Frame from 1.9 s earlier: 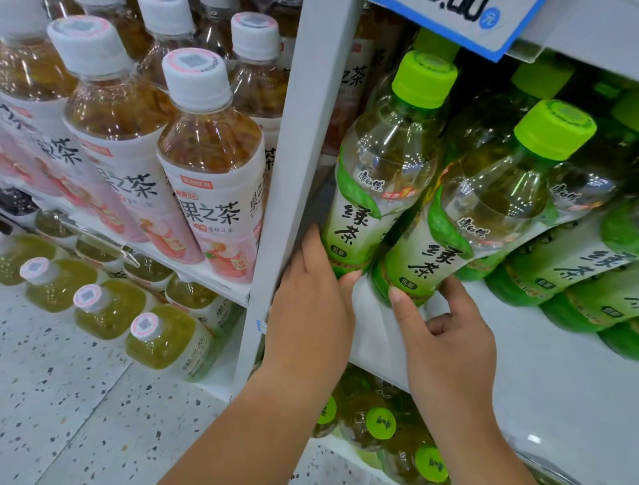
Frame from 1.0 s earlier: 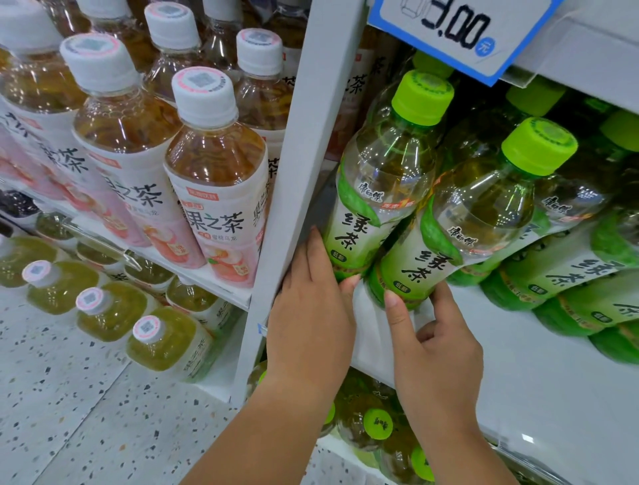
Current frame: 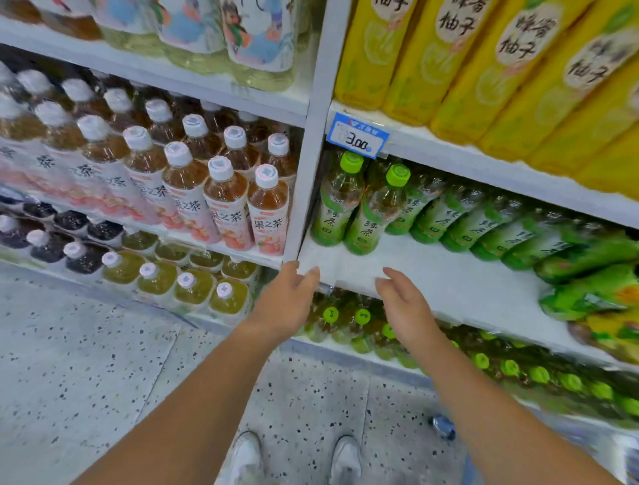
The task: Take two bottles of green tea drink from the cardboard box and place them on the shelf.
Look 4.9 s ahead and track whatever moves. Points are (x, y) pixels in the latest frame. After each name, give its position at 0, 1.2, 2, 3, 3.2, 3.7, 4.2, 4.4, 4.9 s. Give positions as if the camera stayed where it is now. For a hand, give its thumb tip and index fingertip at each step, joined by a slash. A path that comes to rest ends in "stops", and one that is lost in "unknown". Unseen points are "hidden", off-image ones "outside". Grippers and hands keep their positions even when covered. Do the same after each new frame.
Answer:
left hand: (316, 264)/(301, 258) outside outside outside outside outside outside outside outside
right hand: (378, 276)/(381, 264) outside unknown

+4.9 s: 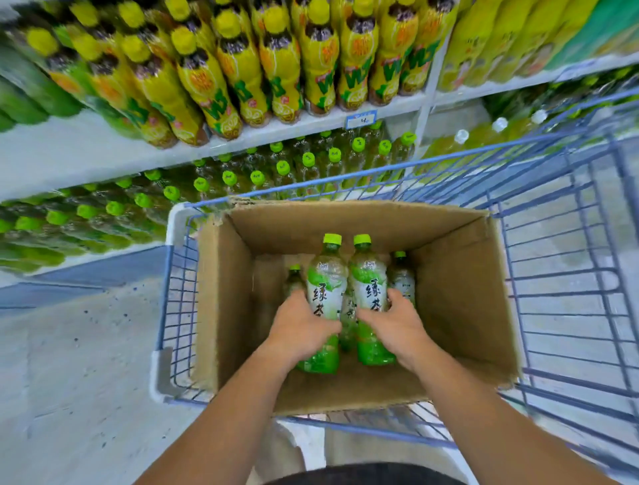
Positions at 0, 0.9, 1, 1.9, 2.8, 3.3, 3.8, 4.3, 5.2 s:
green tea bottle: (324, 303) outside outside outside outside outside outside outside outside
green tea bottle: (370, 298) (19, 282) outside outside outside outside outside outside outside
left hand: (341, 328)/(327, 311) outside outside outside outside outside outside outside outside
right hand: (354, 314)/(364, 300) outside outside outside outside outside outside outside outside

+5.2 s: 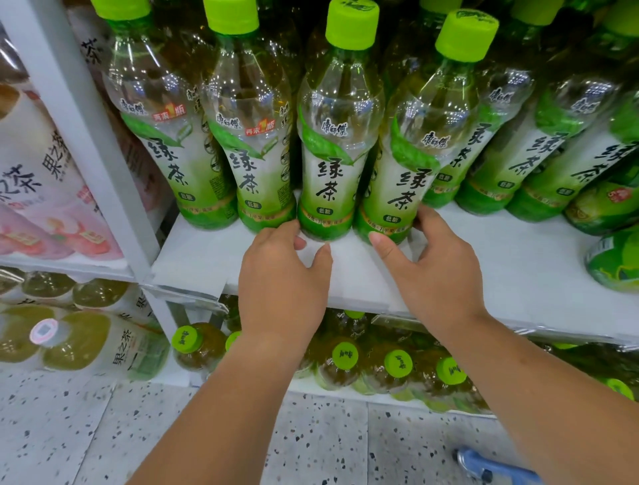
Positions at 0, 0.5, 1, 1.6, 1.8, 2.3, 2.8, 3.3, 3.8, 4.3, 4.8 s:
green tea bottle: (336, 130) (340, 146) stops
green tea bottle: (419, 138) (417, 153) stops
left hand: (326, 243)/(304, 225) (358, 288)/(342, 259) unknown
right hand: (376, 231)/(402, 198) (411, 277)/(415, 258) unknown

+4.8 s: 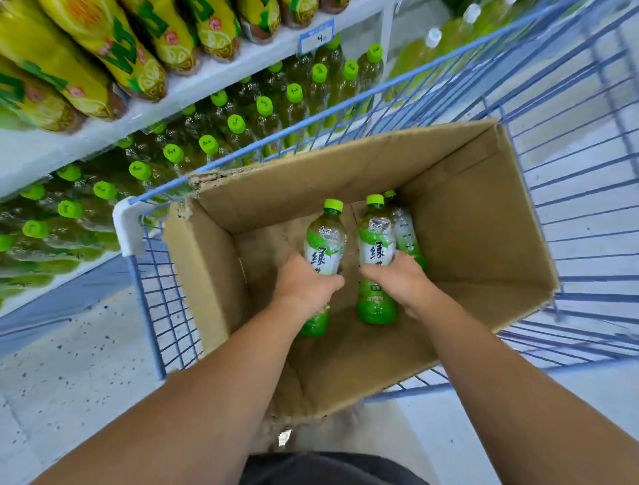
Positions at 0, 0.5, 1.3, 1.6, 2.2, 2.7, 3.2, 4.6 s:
green tea bottle: (323, 268) (268, 311) outside outside outside outside outside outside
green tea bottle: (376, 260) (393, 289) outside outside outside outside outside outside
left hand: (342, 280)/(319, 273) (307, 325)/(278, 299) outside outside outside outside outside outside
right hand: (361, 273)/(365, 269) (363, 309)/(377, 287) outside outside outside outside outside outside

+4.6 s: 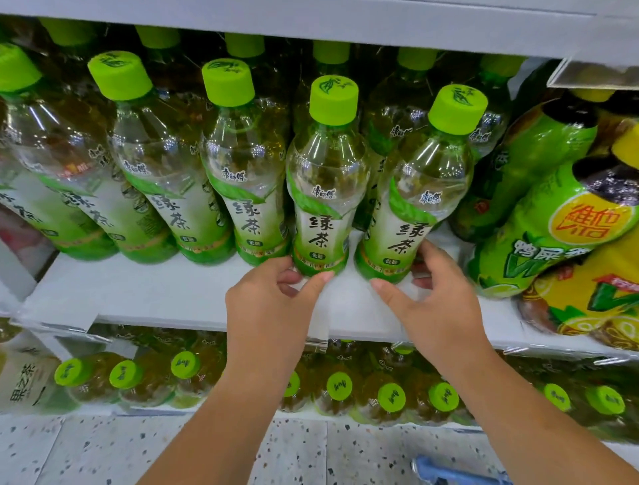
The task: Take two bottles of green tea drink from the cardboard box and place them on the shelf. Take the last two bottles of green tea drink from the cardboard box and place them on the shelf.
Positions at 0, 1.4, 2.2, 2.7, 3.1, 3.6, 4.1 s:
green tea bottle: (414, 195) (406, 186) (394, 200) stops
left hand: (330, 266)/(296, 256) (322, 261)/(302, 263) (205, 484)/(245, 394) unknown
right hand: (374, 279)/(398, 240) (377, 265)/(385, 236) outside/(496, 439) unknown

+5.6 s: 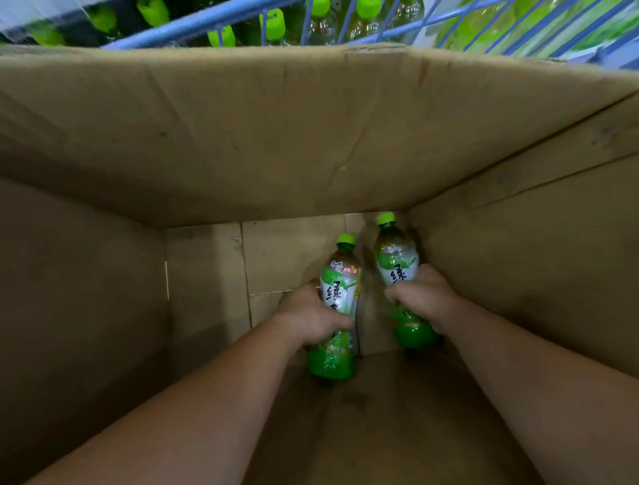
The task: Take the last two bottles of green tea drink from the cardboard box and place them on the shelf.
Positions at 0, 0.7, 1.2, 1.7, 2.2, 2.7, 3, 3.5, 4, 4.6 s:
green tea bottle: (337, 305) (140, 452) hidden hidden hidden outside outside outside outside outside
green tea bottle: (401, 280) (367, 439) hidden hidden hidden outside outside outside outside outside
left hand: (352, 324)/(337, 311) outside/(185, 436) unknown
right hand: (382, 303)/(393, 288) outside/(349, 403) unknown

